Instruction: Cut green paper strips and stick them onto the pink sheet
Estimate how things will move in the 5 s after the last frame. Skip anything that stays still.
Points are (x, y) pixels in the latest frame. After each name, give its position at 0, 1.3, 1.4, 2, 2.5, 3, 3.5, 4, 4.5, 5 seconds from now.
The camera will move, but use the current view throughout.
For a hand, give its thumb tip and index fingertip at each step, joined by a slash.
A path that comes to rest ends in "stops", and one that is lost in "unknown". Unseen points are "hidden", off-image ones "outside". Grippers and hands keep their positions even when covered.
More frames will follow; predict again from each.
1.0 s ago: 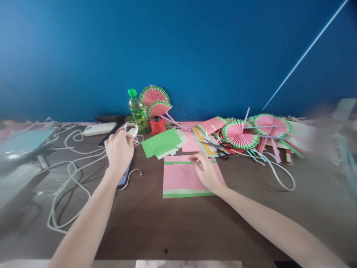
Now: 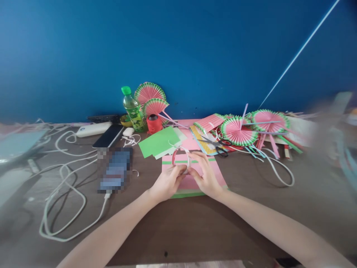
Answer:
roll of double-sided tape: (181, 159) (192, 152) (192, 152) (189, 158) (189, 160) (189, 164) (187, 161) (186, 158) (185, 151) (186, 155)
left hand: (184, 174)/(187, 172) (195, 159)/(192, 156) (196, 159)/(193, 157) (190, 152)/(187, 153) (190, 153)/(186, 157) (190, 152)/(185, 158) (191, 149)/(187, 154) (189, 152)/(187, 154) (189, 153)/(184, 139) (189, 153)/(186, 143)
right hand: (190, 168)/(187, 155) (201, 147)/(198, 148) (201, 147)/(198, 147) (193, 151)/(195, 154) (195, 153)/(195, 156) (197, 155)/(195, 158) (195, 155)/(193, 157) (193, 155)/(193, 155) (193, 156)/(193, 155) (194, 156)/(193, 159)

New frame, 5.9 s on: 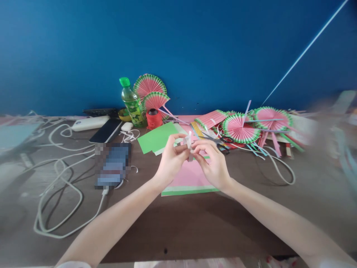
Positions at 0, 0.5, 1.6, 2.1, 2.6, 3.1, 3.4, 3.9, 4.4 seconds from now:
roll of double-sided tape: (189, 148) (188, 148) (188, 148) (188, 148) (186, 151) (189, 147) (193, 151) (198, 163) (202, 169)
left hand: (192, 151)/(186, 139) (189, 148)/(189, 141) (191, 153)/(190, 140) (192, 154)/(189, 138) (187, 149)/(186, 136) (190, 154)/(194, 136) (191, 153)/(193, 137) (192, 154)/(198, 136) (194, 157)/(198, 134)
right hand: (196, 153)/(195, 156) (194, 154)/(195, 153) (196, 154)/(200, 150) (197, 157)/(199, 154) (196, 161)/(197, 160) (199, 150)/(198, 146) (204, 146)/(202, 146) (205, 152)/(206, 151) (211, 156)/(213, 155)

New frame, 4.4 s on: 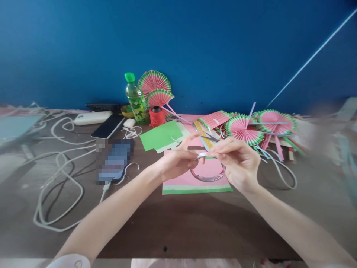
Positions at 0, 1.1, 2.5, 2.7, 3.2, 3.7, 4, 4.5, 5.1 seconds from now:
roll of double-sided tape: (208, 168) hidden (153, 140) stops
strip of white tape: hidden (191, 147) (184, 158) (184, 159) (183, 156) (181, 144) (180, 143) (178, 150) (174, 151)
left hand: (199, 156)/(202, 133) (172, 144)/(172, 146) (172, 156)/(172, 157) (173, 155)/(171, 157) (170, 152)/(172, 153) (178, 146)/(176, 151) (177, 147)/(175, 150) (170, 152)/(170, 155) (169, 153)/(172, 151)
right hand: (217, 155)/(220, 155) (201, 145)/(202, 145) (178, 157)/(181, 155) (178, 157)/(182, 156) (176, 150)/(184, 153) (183, 138)/(184, 140) (184, 137)/(185, 138) (181, 146)/(186, 151) (180, 154)/(182, 158)

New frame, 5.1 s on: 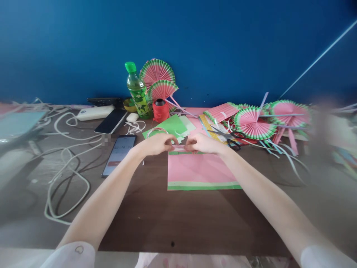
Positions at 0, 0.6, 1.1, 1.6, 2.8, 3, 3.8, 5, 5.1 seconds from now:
strip of white tape: (179, 146) (181, 148) (180, 151) (180, 152) (179, 153) (179, 153) (181, 153) (182, 129) (182, 129)
left hand: (174, 148)/(177, 146) (172, 151)/(174, 153) (172, 152)/(174, 154) (173, 152)/(174, 154) (168, 152)/(168, 153) (168, 152)/(168, 153) (164, 140)/(166, 142) (180, 141)/(177, 140) (180, 142)/(176, 141)
right hand: (186, 149)/(187, 153) (187, 152)/(189, 153) (187, 153)/(189, 156) (187, 154)/(190, 156) (187, 153)/(191, 153) (190, 153)/(193, 154) (190, 154)/(196, 153) (194, 128)/(185, 119) (195, 128)/(186, 118)

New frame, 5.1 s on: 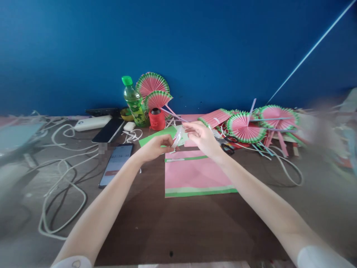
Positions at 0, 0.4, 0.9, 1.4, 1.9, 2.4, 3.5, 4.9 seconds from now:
strip of white tape: (177, 137) (179, 136) (178, 139) (179, 143) (180, 144) (178, 143) (191, 151) (189, 163)
pink paper sheet with green border: (197, 173) (197, 173) (197, 173) (197, 173) (197, 173) (197, 173) (197, 173) (192, 179)
left hand: (176, 150)/(172, 148) (175, 150)/(174, 151) (174, 149)/(172, 149) (174, 148)/(171, 149) (173, 145)/(173, 150) (172, 142)/(174, 146) (177, 153)/(180, 155) (181, 164)/(181, 168)
right hand: (189, 136)/(181, 126) (188, 132)/(185, 127) (192, 135)/(190, 128) (187, 144)/(189, 146) (185, 147)/(190, 149) (182, 145)/(190, 147) (204, 151)/(204, 152) (194, 167)/(200, 168)

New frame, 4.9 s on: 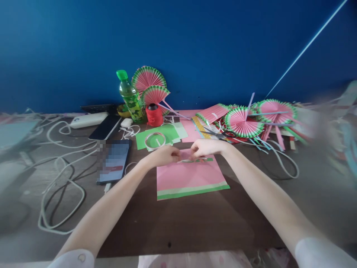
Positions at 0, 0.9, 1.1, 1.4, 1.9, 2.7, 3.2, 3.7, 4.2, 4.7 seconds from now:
strip of white tape: (186, 159) (188, 160) (188, 160) (188, 160) (189, 160) (191, 160) (190, 160) (192, 160) (193, 160) (195, 160)
left hand: (178, 159)/(179, 163) (181, 158)/(178, 162) (181, 158)/(180, 162) (181, 159)/(181, 161) (182, 159)/(180, 161) (182, 157)/(180, 161) (180, 153)/(179, 161) (186, 159)/(179, 161) stops
right hand: (191, 162)/(197, 162) (195, 161)/(198, 163) (196, 162)/(197, 164) (195, 162)/(198, 164) (194, 163)/(200, 164) (201, 159)/(208, 158) (203, 160)/(206, 163) (206, 158)/(208, 162) (204, 160)/(208, 163) (208, 161)/(212, 164)

